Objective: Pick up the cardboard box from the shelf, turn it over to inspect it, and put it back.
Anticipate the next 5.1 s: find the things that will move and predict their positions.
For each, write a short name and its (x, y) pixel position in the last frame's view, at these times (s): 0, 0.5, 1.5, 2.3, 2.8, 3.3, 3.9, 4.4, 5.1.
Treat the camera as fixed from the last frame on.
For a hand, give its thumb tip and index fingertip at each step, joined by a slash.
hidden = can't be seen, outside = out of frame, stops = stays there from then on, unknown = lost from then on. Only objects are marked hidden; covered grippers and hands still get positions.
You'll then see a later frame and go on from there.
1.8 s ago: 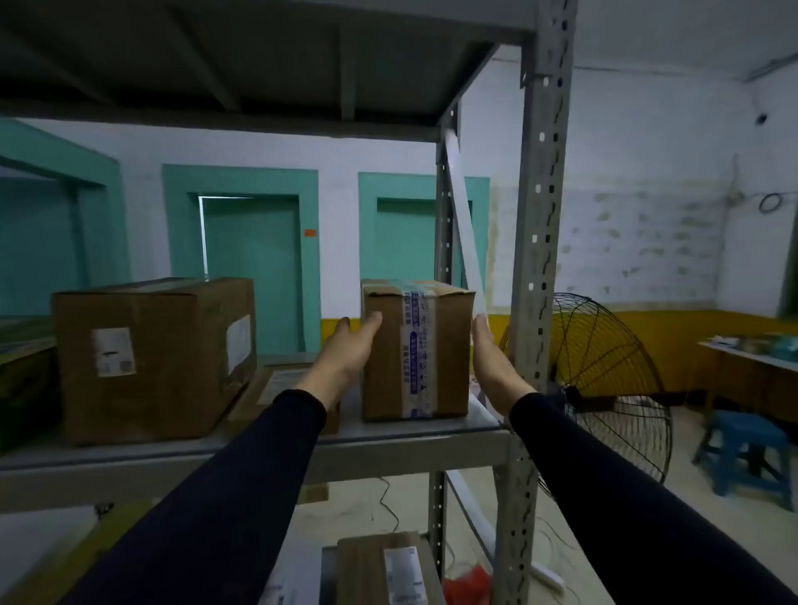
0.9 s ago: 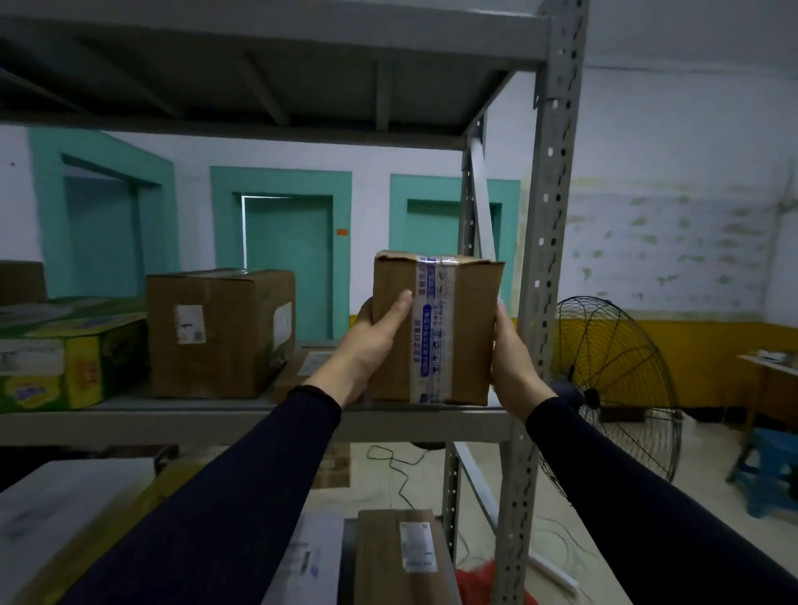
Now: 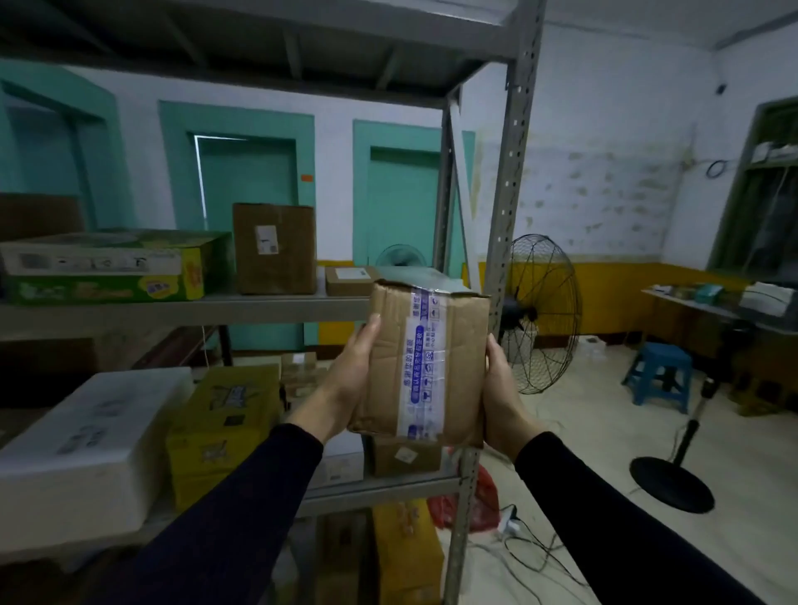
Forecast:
cardboard box with blue-printed tape: (423, 359) (431, 465) (426, 468) (431, 487) (420, 470) (430, 440) (427, 452) (420, 416) (397, 406)
left hand: (381, 311)/(399, 326) (379, 421)/(411, 444) (389, 456)/(385, 443) (385, 491)/(386, 448) (384, 435)/(387, 444) (408, 453)/(377, 416) (403, 464)/(391, 433) (389, 455)/(382, 426) (319, 447)/(331, 438)
right hand: (485, 333)/(443, 339) (477, 423)/(440, 444) (465, 428)/(440, 439) (498, 423)/(449, 446) (482, 437)/(452, 451) (486, 426)/(442, 444) (472, 439)/(449, 456) (455, 483)/(445, 433) (457, 426)/(440, 438)

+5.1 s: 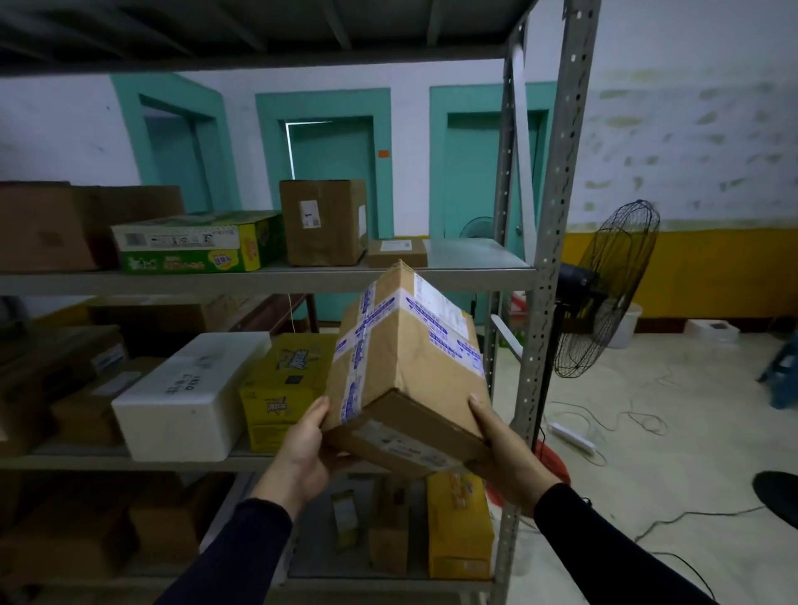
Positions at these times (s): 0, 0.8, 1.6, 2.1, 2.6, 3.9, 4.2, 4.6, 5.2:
cardboard box with blue-printed tape: (405, 371) (417, 362) (399, 384) (410, 379) (383, 370) (428, 358) (436, 366) (435, 381) (441, 383)
left hand: (328, 400)/(343, 395) (362, 394)/(350, 363) (343, 382)/(356, 390) (350, 359)/(365, 368) (337, 366)/(342, 378) (353, 365)/(366, 368) (377, 341)/(362, 328) (379, 331)/(414, 348) (385, 339)/(418, 357)
right hand: (465, 397)/(453, 407) (458, 401)/(474, 371) (474, 395)/(469, 393) (466, 379)/(450, 385) (466, 380)/(454, 389) (490, 362)/(461, 370) (496, 360)/(469, 371) (490, 361)/(465, 365) (475, 367)/(461, 376)

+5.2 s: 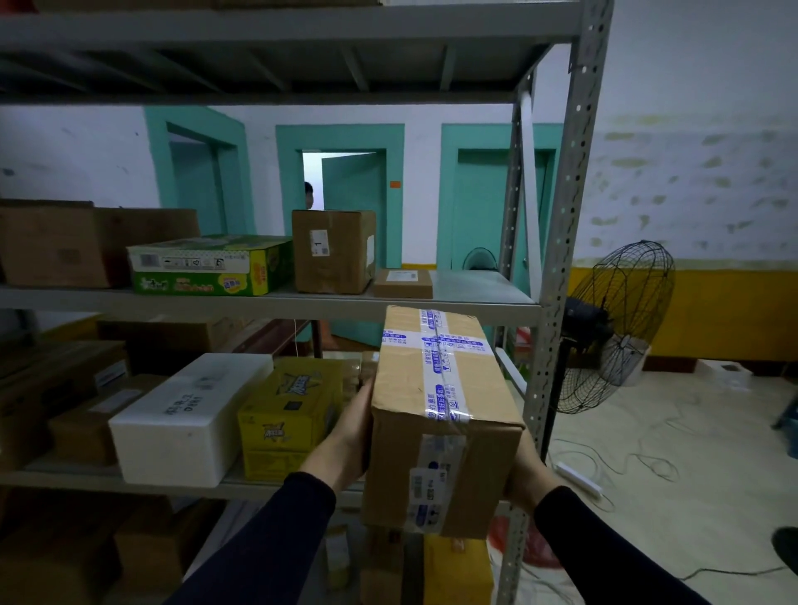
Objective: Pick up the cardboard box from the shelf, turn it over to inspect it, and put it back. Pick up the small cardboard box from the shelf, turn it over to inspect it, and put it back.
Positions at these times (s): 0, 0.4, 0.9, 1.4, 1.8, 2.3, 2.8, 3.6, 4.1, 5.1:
cardboard box with blue-printed tape: (441, 420) (449, 425) (501, 367) (510, 275) (486, 263) (488, 259) stops
small flat cardboard box: (403, 282) (403, 282) (403, 282) (403, 282) (403, 282) (403, 282) (403, 282) (406, 275) (409, 260) (333, 368)
left hand: (387, 373)/(419, 392) (395, 371)/(426, 394) (437, 314)/(469, 328) (458, 232)/(489, 241) (448, 230)/(457, 239) (454, 226)/(477, 239) (446, 228)/(448, 241) (390, 274)/(388, 273) (387, 264)/(383, 255) (294, 356)/(301, 365)
right hand: (478, 406)/(463, 414) (484, 411)/(472, 423) (547, 343)/(527, 340) (563, 242)/(533, 251) (533, 227)/(500, 236) (533, 227)/(511, 242) (541, 225)/(529, 242) (414, 262)/(419, 270) (435, 252)/(428, 261) (398, 333)/(361, 358)

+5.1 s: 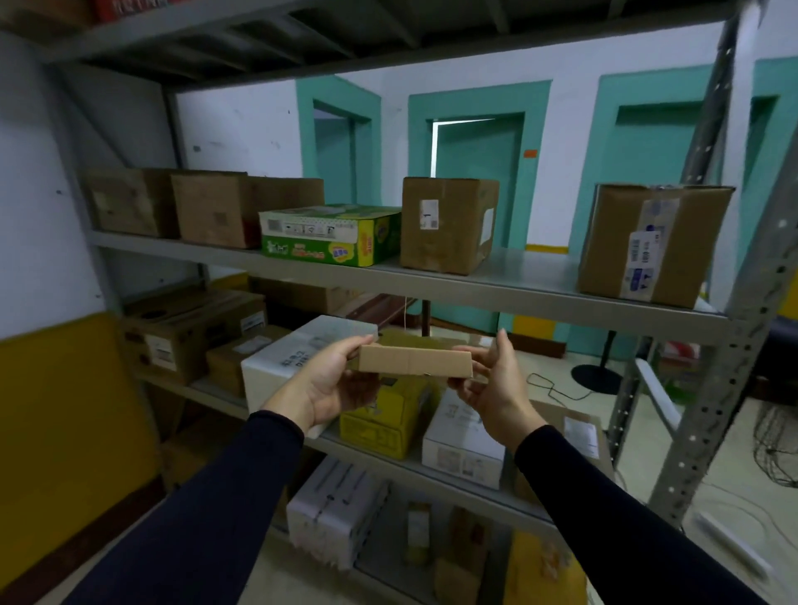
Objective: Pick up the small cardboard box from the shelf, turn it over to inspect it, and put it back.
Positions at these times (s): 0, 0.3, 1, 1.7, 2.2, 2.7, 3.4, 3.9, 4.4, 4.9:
small flat cardboard box: (414, 361) (384, 367) (397, 358) (400, 351) (402, 361) (401, 361) (397, 358) (390, 359) (386, 352) (401, 345)
left hand: (375, 340)/(382, 351) (346, 351)/(356, 346) (351, 383)/(353, 352) (345, 334)/(361, 350) (355, 343)/(362, 345) (360, 362)/(359, 340) (352, 367)/(360, 358) (362, 383)/(375, 374) (351, 372)/(361, 361) (385, 332)/(385, 318)
right hand: (499, 330)/(450, 354) (447, 347)/(426, 355) (442, 363)/(442, 359) (447, 371)/(438, 348) (453, 353)/(440, 345) (450, 370)/(448, 346) (450, 352)/(444, 338) (401, 344)/(428, 323) (417, 345)/(438, 328) (415, 352)/(414, 354)

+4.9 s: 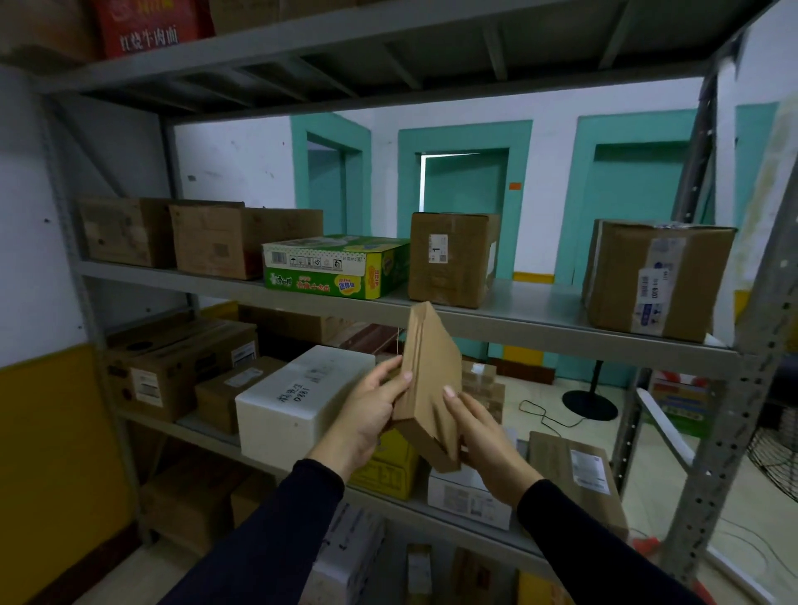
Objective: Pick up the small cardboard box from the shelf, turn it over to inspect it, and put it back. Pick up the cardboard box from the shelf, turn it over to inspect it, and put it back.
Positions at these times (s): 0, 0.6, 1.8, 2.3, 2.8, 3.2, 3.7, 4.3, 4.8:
small flat cardboard box: (429, 384) (444, 388) (528, 348) (548, 321) (531, 298) stops
left hand: (413, 371)/(409, 355) (428, 385)/(428, 359) (487, 348)/(485, 335) (520, 310)/(516, 307) (519, 302)/(516, 295) (527, 299)/(520, 306) (501, 256)/(491, 270) (419, 195)/(416, 211) (426, 194)/(433, 212)
right hand: (443, 391)/(439, 393) (459, 399)/(465, 397) (559, 379)/(572, 347) (575, 334)/(583, 315) (546, 307)/(555, 304) (547, 298)/(557, 309) (531, 246)/(536, 258) (491, 198)/(497, 220) (491, 193)/(467, 212)

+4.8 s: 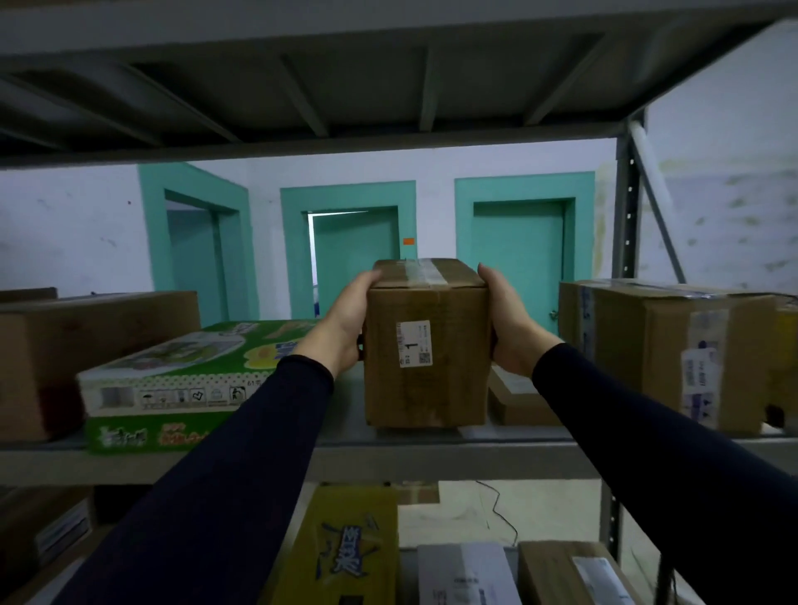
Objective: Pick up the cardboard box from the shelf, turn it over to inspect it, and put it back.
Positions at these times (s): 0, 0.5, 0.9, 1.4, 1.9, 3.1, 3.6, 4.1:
brown cardboard box with white '1' label: (426, 346) (462, 366) outside outside outside outside outside outside
left hand: (383, 272)/(402, 301) (353, 204)/(434, 273) unknown
right hand: (480, 266)/(447, 294) (608, 241)/(545, 271) (317, 439)/outside outside outside outside outside outside

